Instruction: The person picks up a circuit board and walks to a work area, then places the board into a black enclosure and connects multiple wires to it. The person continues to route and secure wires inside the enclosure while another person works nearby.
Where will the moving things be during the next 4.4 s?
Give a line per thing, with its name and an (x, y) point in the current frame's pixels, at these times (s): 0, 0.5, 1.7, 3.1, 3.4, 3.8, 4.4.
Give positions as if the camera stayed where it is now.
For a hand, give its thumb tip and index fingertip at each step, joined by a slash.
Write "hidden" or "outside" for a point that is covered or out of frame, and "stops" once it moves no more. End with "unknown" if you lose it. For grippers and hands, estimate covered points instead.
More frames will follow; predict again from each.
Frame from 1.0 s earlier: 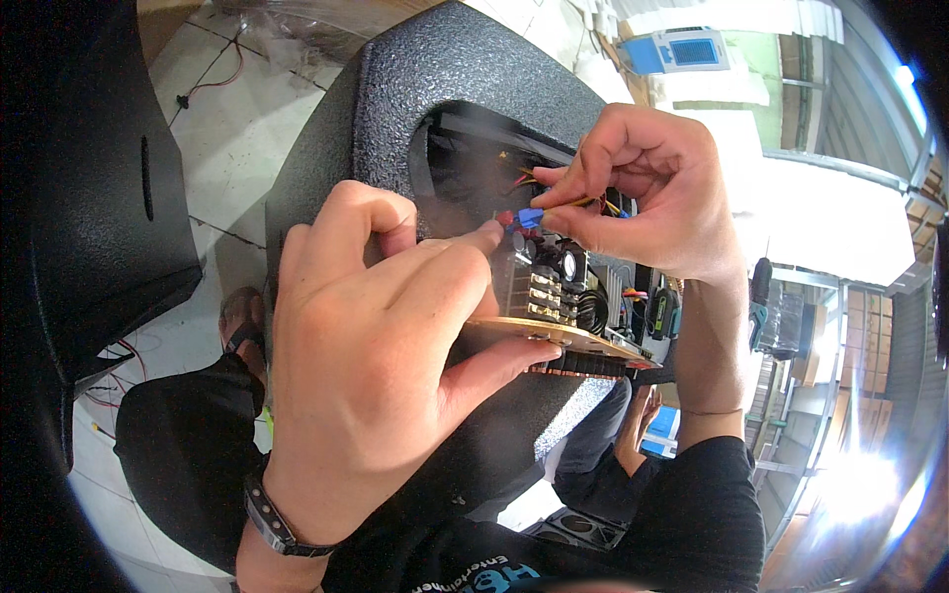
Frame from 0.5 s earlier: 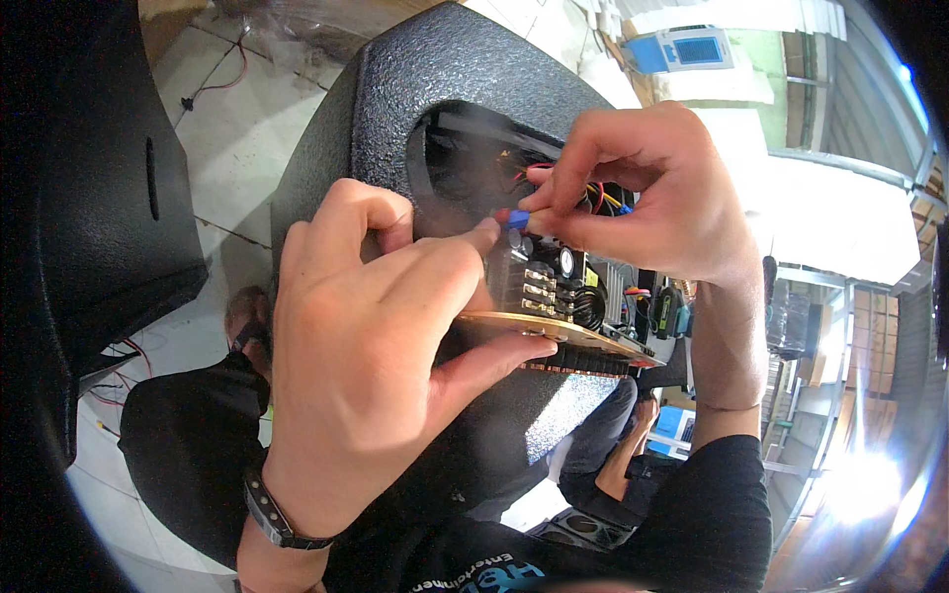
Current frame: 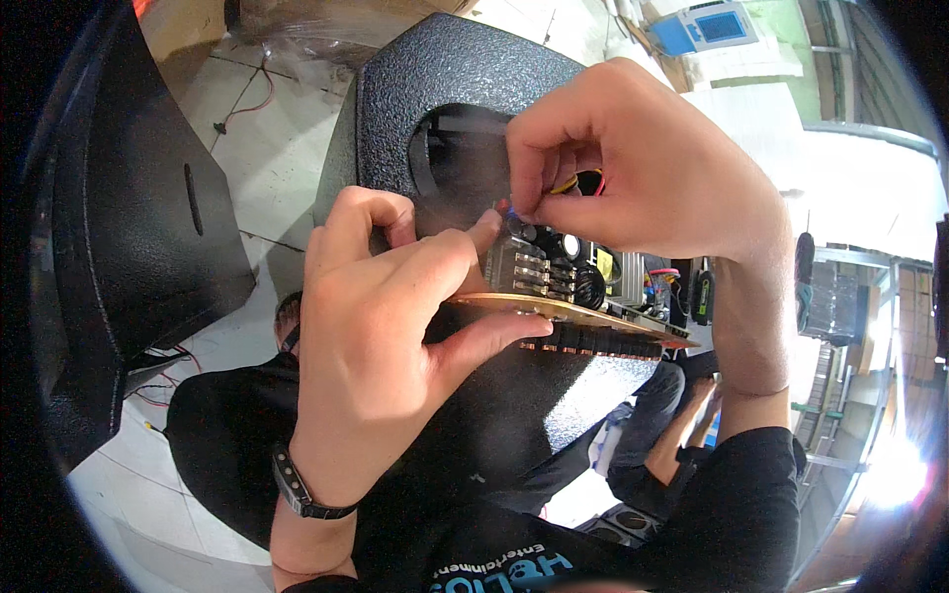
circuit board with gold control panel: (575, 296) (571, 293) (565, 285) (599, 289) (562, 266) (556, 247) (548, 240)
yellow wire with blue connector: (543, 196) (542, 195) (541, 184) (510, 163) stops
second yellow wire with blue connector: hidden hidden hidden (580, 168) (556, 160) (608, 152) (608, 156)
left hand: (517, 329)/(487, 221) (516, 331)/(470, 279) (529, 325)/(465, 302) (478, 284)/(450, 249) (480, 184)/(463, 168) (458, 176)/(443, 162) unknown
right hand: (549, 198)/(542, 194) (547, 205)/(544, 193) (544, 210)/(544, 193) (622, 148)/(612, 137) (581, 168)/(573, 150) (636, 160)/(619, 146) (651, 165)/(627, 155)

